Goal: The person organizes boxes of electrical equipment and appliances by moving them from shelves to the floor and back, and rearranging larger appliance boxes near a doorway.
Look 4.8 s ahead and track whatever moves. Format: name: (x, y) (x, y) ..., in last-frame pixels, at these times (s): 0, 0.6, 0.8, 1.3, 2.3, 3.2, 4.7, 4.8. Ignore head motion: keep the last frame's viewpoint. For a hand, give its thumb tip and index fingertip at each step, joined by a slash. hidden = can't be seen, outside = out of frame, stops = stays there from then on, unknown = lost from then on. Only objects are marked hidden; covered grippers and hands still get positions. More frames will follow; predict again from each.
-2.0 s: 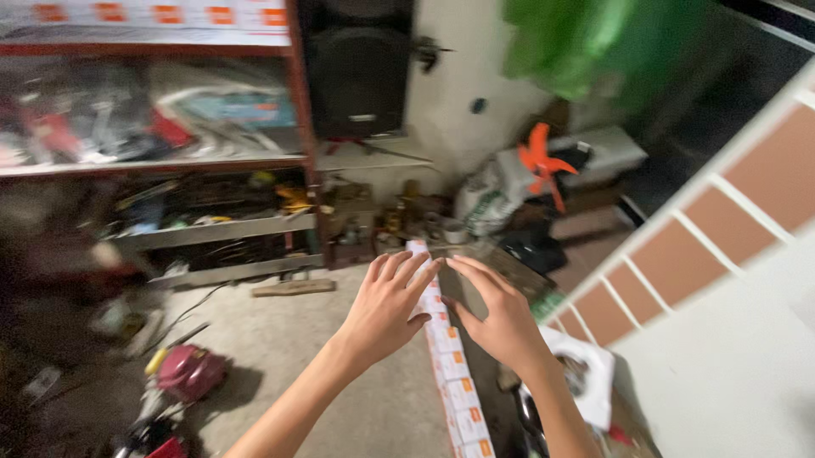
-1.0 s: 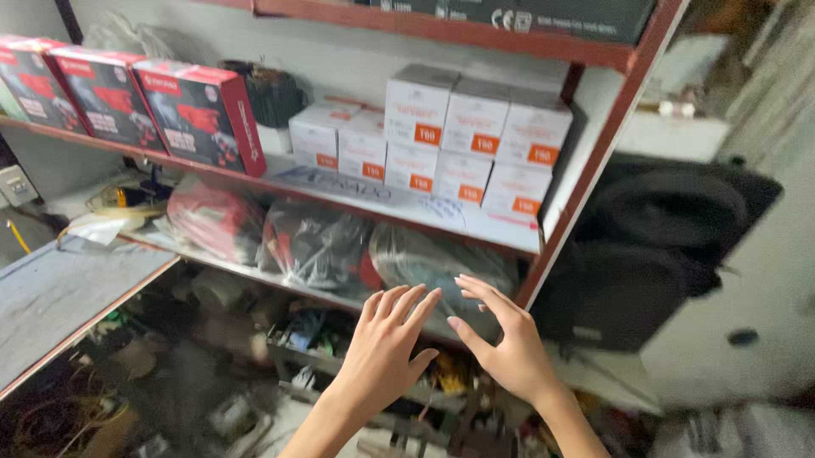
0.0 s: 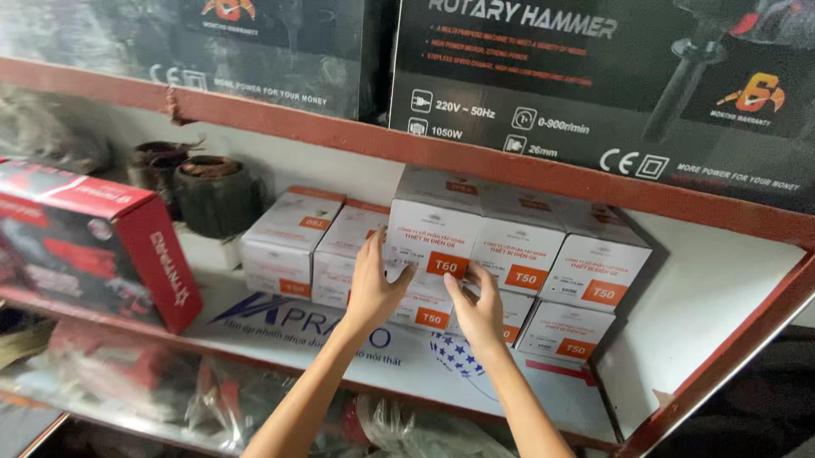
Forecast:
white and orange T60 box: (436, 229) (430, 234) (423, 261) outside hidden hidden hidden hidden
left hand: (413, 267)/(383, 225) (409, 265)/(371, 211) (408, 307)/(358, 245) outside unknown
right hand: (449, 280)/(467, 264) (430, 286)/(458, 251) (440, 316)/(466, 274) outside unknown

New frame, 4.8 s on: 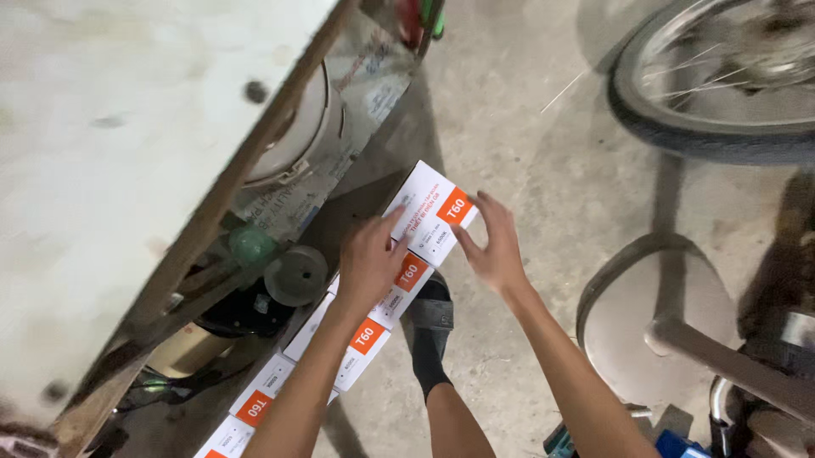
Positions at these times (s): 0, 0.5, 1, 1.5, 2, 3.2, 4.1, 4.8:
white and orange T60 box: (430, 211) (412, 213) stops

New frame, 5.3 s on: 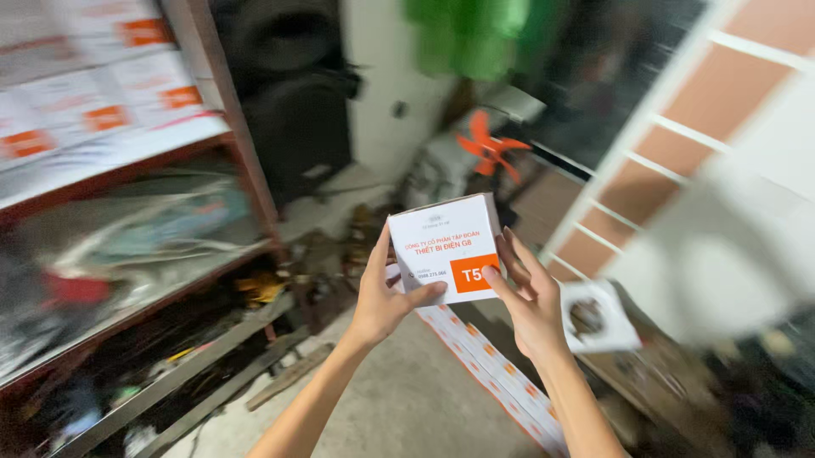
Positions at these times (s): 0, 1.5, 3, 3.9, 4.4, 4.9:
white and orange T50 box: (446, 248) outside outside stops
left hand: (442, 288)/(389, 218) outside outside outside (419, 345)/(403, 274) (212, 165)/(162, 118)
right hand: (488, 274)/(506, 232) outside outside outside (434, 303)/(429, 267) (206, 112)/(208, 96)

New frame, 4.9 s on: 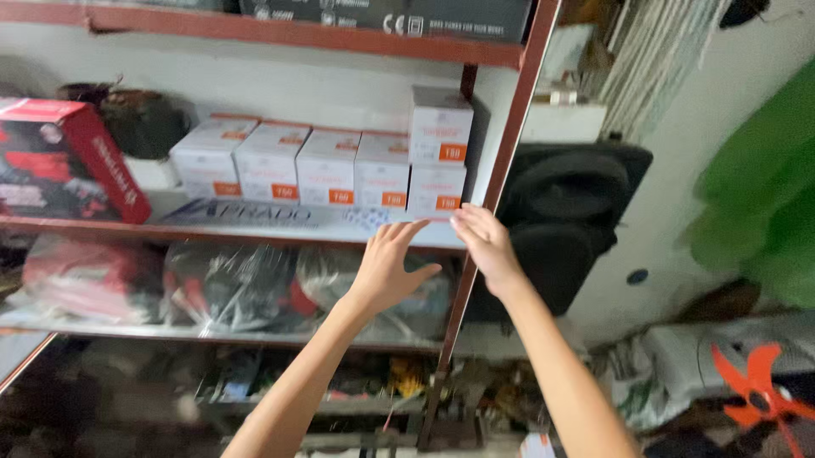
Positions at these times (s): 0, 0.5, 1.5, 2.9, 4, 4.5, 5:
white and orange T50 box: (441, 125) (442, 123) (500, 336) hidden hidden hidden hidden
left hand: (437, 270)/(426, 219) (423, 144)/(400, 136) (457, 381)/(441, 309) unknown
right hand: (456, 223)/(464, 210) (439, 154)/(474, 151) (525, 384)/(550, 376) unknown

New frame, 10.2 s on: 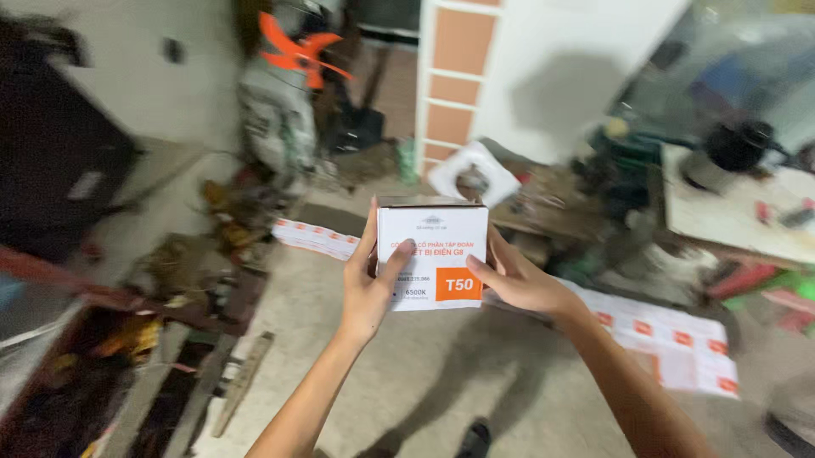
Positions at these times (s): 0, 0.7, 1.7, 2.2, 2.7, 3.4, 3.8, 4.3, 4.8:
white and orange T50 box: (432, 254) (553, 326) (514, 325) (514, 320) (514, 320) hidden hidden hidden hidden
left hand: (409, 247)/(376, 202) (544, 332)/(528, 293) (510, 325)/(499, 304) (526, 303)/(528, 282) (539, 286)/(551, 239) (113, 447)/(31, 411) outside outside outside
right hand: (467, 263)/(463, 219) (569, 330)/(579, 318) (521, 328)/(534, 319) (555, 313)/(570, 292) (558, 279)/(581, 226) (118, 441)/(7, 405) outside outside outside

